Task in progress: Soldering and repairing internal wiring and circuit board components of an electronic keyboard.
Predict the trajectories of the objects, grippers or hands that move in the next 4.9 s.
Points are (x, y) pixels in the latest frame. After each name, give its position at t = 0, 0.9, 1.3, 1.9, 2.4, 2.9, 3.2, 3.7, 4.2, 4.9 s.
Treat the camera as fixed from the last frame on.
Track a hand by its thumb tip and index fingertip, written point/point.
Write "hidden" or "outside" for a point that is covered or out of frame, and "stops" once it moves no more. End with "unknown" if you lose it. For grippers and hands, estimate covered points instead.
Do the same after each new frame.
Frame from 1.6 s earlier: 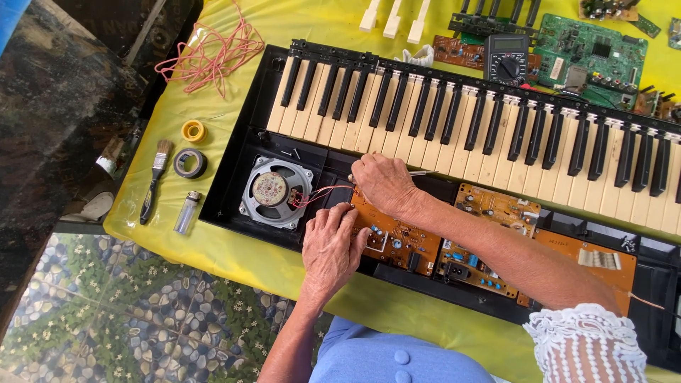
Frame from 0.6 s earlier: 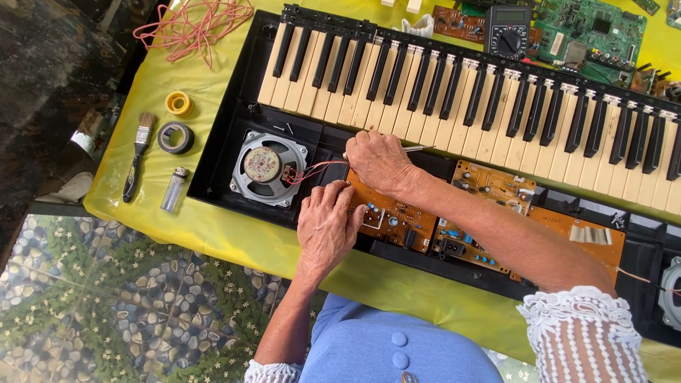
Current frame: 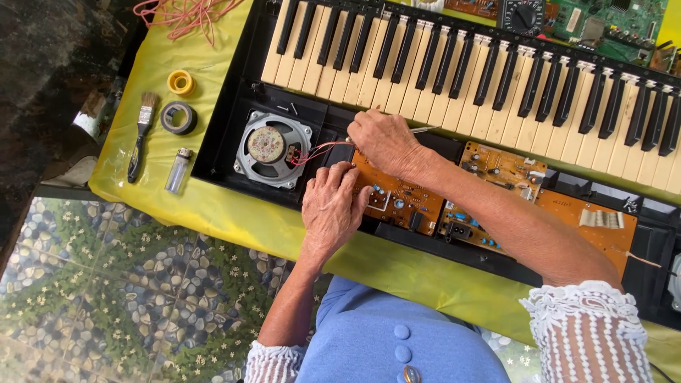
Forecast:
screwdriver with clear handle and brass cap: (416, 130) (363, 131) (426, 136) (428, 136) (426, 136) (422, 131) (432, 129) stops
smartphone with striped case: hidden hidden hidden hidden (239, 250) (250, 261) (246, 262) (225, 272) (198, 276) (208, 267)
left hand: (370, 187)/(357, 173) (215, 243)/(199, 244) (219, 221)/(211, 217) (214, 237)/(221, 238) (234, 240)/(230, 230) (242, 251)/(240, 244) (246, 259)/(242, 252) (188, 265)/(228, 247) (160, 277)/(203, 251) (166, 270)/(212, 245)

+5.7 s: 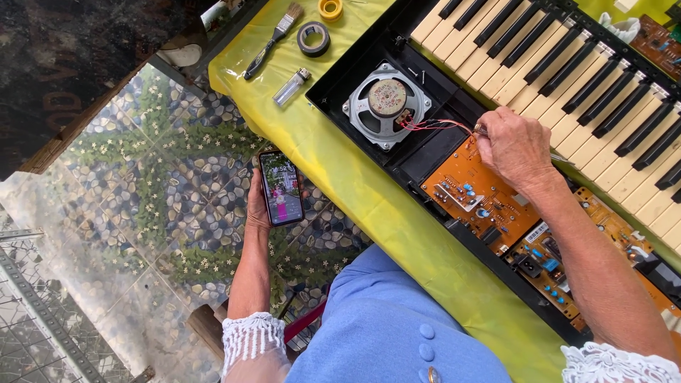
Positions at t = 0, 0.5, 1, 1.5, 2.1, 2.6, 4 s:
smartphone with striped case: (281, 188) (282, 188) (284, 186) (292, 183) (291, 173) (287, 164) (282, 162)
left hand: (251, 165)/(295, 169) (253, 166)/(295, 168) (264, 168)/(283, 169) (284, 161)/(289, 151) (291, 167)/(291, 142) (292, 135)/(286, 126) (285, 136)/(281, 123)

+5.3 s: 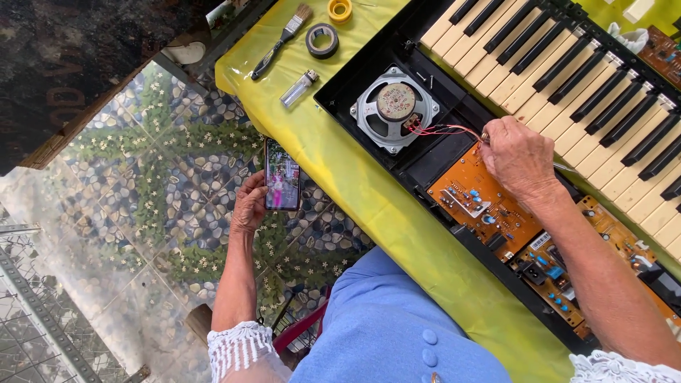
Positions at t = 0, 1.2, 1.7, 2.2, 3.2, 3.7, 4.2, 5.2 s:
left hand: (266, 188)/(266, 172) (306, 112)/(305, 111) (308, 130)/(304, 125) (308, 142)/(302, 133) (312, 145)/(302, 130) (314, 148)/(302, 130) (309, 155)/(299, 134) (416, 148)/(425, 130)

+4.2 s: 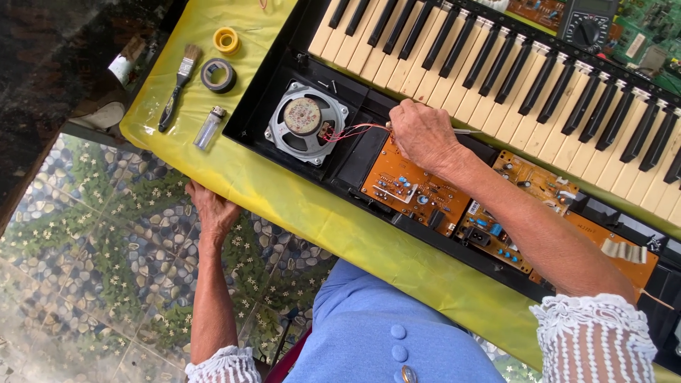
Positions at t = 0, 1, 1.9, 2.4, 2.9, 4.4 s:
screwdriver with clear handle and brass cap: (459, 131) (457, 131) (457, 127) (406, 114) (433, 113) (432, 110)
left hand: (241, 189)/(224, 171) (318, 160)/(319, 141) (376, 152)/(383, 137) (383, 154)/(387, 145) (409, 156)/(397, 124) (405, 151)/(393, 125)
right hand: (401, 132)/(402, 119) (401, 124)/(401, 122) (398, 117)/(402, 120) (401, 117)/(411, 116) (408, 120)/(412, 110) (409, 114)/(414, 107)

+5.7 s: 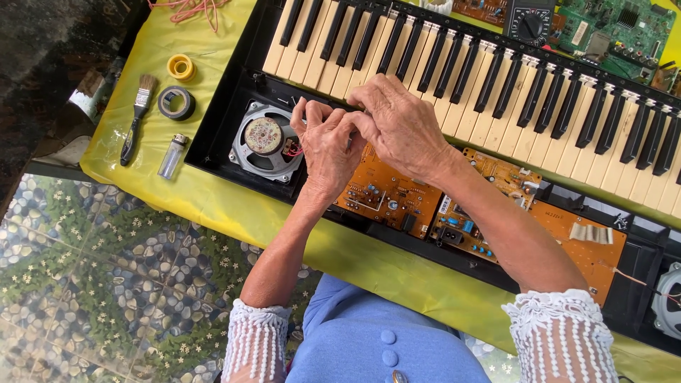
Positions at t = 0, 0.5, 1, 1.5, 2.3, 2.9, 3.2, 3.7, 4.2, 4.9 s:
screwdriver with clear handle and brass cap: (362, 113) (365, 112) (366, 110) (365, 107) (350, 120) (333, 133) (326, 133) (320, 135) stops
left hand: (365, 126)/(355, 133) (365, 119)/(365, 122) (359, 124)/(366, 128) (354, 127)/(363, 120) (367, 130)/(358, 119) (353, 134)/(347, 113) (347, 132)/(340, 113) (341, 132)/(334, 115) stops
right hand: (347, 113)/(355, 104) (347, 117)/(347, 108) (351, 117)/(349, 104) (350, 117)/(352, 100) (361, 117)/(372, 122) (362, 117)/(371, 126) (371, 114)/(375, 123) (368, 124)/(373, 131) (369, 121)/(375, 127) (369, 122)/(369, 119)

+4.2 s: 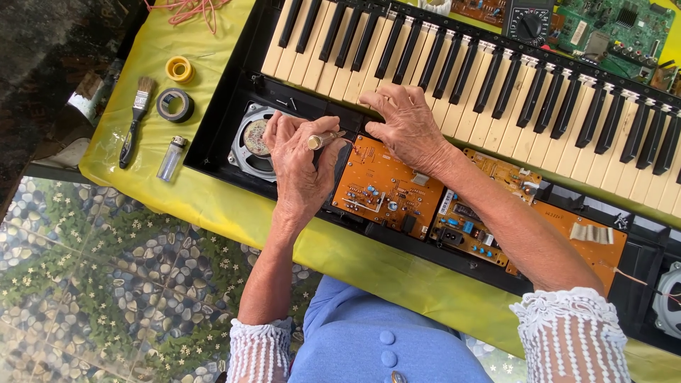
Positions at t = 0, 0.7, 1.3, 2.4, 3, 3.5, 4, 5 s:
screwdriver with clear handle and brass cap: (323, 139) (323, 142) (380, 170) (375, 171) (402, 165) (443, 152) (468, 151) (442, 144)
left hand: (344, 137)/(338, 119) (343, 140)/(338, 121) (398, 169)/(400, 155) (398, 167)/(398, 156) (416, 166)/(414, 152) (436, 160)/(440, 145) (401, 163)/(400, 156) (394, 155)/(400, 153)
right hand: (371, 123)/(376, 128) (370, 123)/(370, 120) (415, 151)/(413, 151) (409, 151)/(408, 151) (473, 132)/(456, 147) (437, 155)/(442, 138) (467, 147)/(474, 136) (439, 148)/(447, 132)

